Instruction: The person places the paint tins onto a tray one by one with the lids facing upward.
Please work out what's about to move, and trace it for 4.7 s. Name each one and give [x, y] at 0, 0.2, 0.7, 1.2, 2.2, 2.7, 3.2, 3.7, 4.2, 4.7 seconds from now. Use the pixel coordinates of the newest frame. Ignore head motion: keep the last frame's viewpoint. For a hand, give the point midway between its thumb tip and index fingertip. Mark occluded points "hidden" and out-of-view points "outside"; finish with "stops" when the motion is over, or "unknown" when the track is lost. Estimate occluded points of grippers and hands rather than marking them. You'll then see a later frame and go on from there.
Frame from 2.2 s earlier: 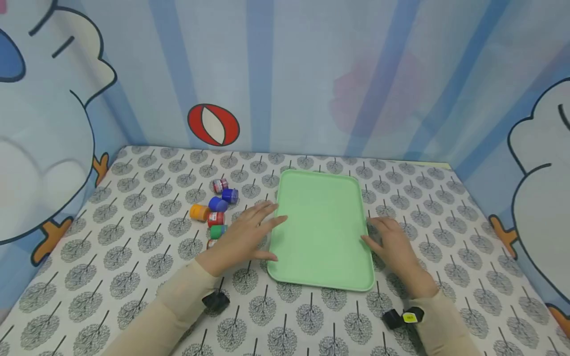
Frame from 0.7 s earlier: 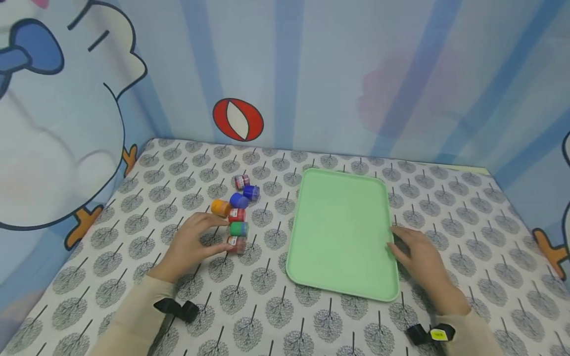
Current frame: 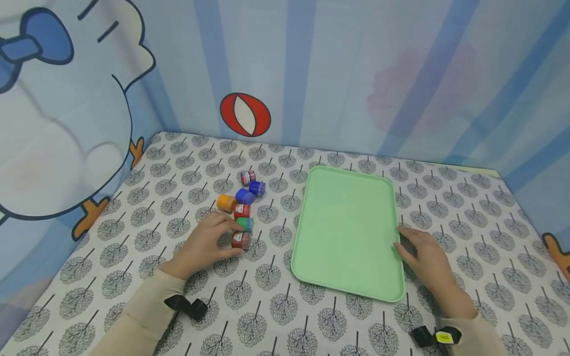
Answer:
brown paint tin: [241, 241] [241, 241] [241, 241] [241, 240] [246, 236] [255, 235] [272, 239] [294, 243] [309, 248] [324, 255]
left hand: [246, 237] [246, 237] [245, 237] [248, 235] [251, 231] [260, 232] [277, 234] [296, 239] [310, 244] [323, 250]

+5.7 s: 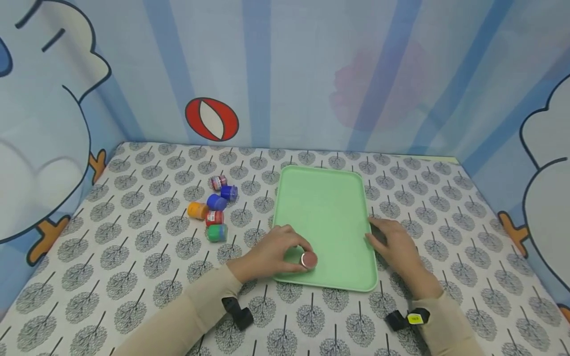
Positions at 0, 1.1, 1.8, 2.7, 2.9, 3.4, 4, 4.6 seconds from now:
left hand: [307, 255] [306, 252] [293, 238] [264, 236] [261, 234] [249, 229] [236, 227] [229, 227]

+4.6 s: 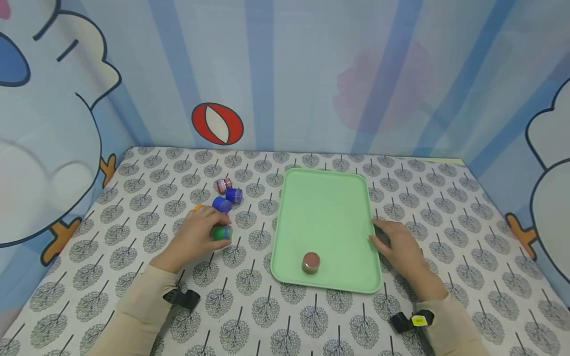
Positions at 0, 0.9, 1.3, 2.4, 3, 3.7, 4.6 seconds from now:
green paint tin: [222, 233] [221, 234] [221, 234] [232, 230] [248, 229] [276, 233] [299, 239]
left hand: [234, 229] [234, 229] [233, 228] [238, 226] [252, 225] [278, 228] [298, 235]

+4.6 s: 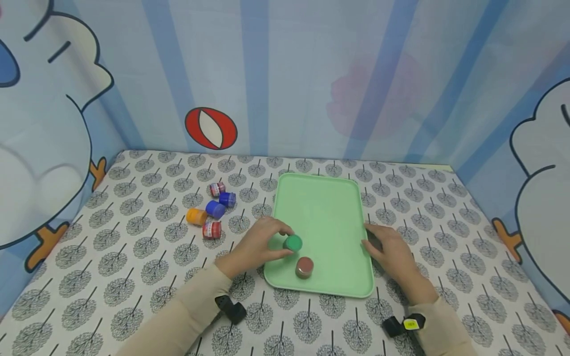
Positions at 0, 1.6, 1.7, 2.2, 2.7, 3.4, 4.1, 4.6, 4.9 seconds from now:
green paint tin: [292, 243] [306, 248] stops
left hand: [292, 239] [303, 243] [303, 243] [302, 243] [301, 241] [288, 239] [269, 235] [255, 232] [245, 228]

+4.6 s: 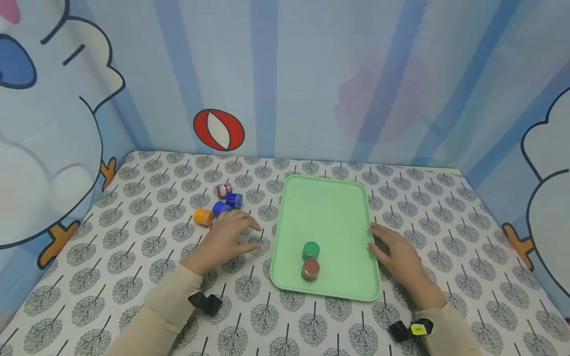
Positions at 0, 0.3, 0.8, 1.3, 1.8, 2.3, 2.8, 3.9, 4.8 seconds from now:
red paint tin: [214, 226] [214, 226] [214, 226] [220, 229] [219, 230] [219, 230] [222, 229] [237, 226] [254, 226]
left hand: [262, 233] [251, 229] [233, 225] [228, 225] [228, 226] [228, 226] [230, 225] [245, 222] [259, 221]

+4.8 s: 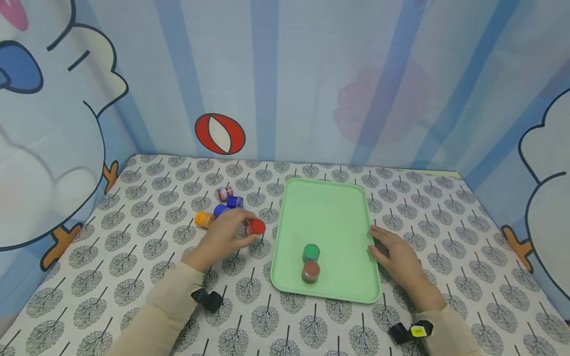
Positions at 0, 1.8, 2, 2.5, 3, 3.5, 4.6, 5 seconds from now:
red paint tin: [255, 227] [291, 231] [293, 231] [301, 232] [306, 233] [311, 235] stops
left hand: [259, 223] [292, 228] [294, 228] [300, 229] [306, 229] [310, 231] [307, 229] [300, 227]

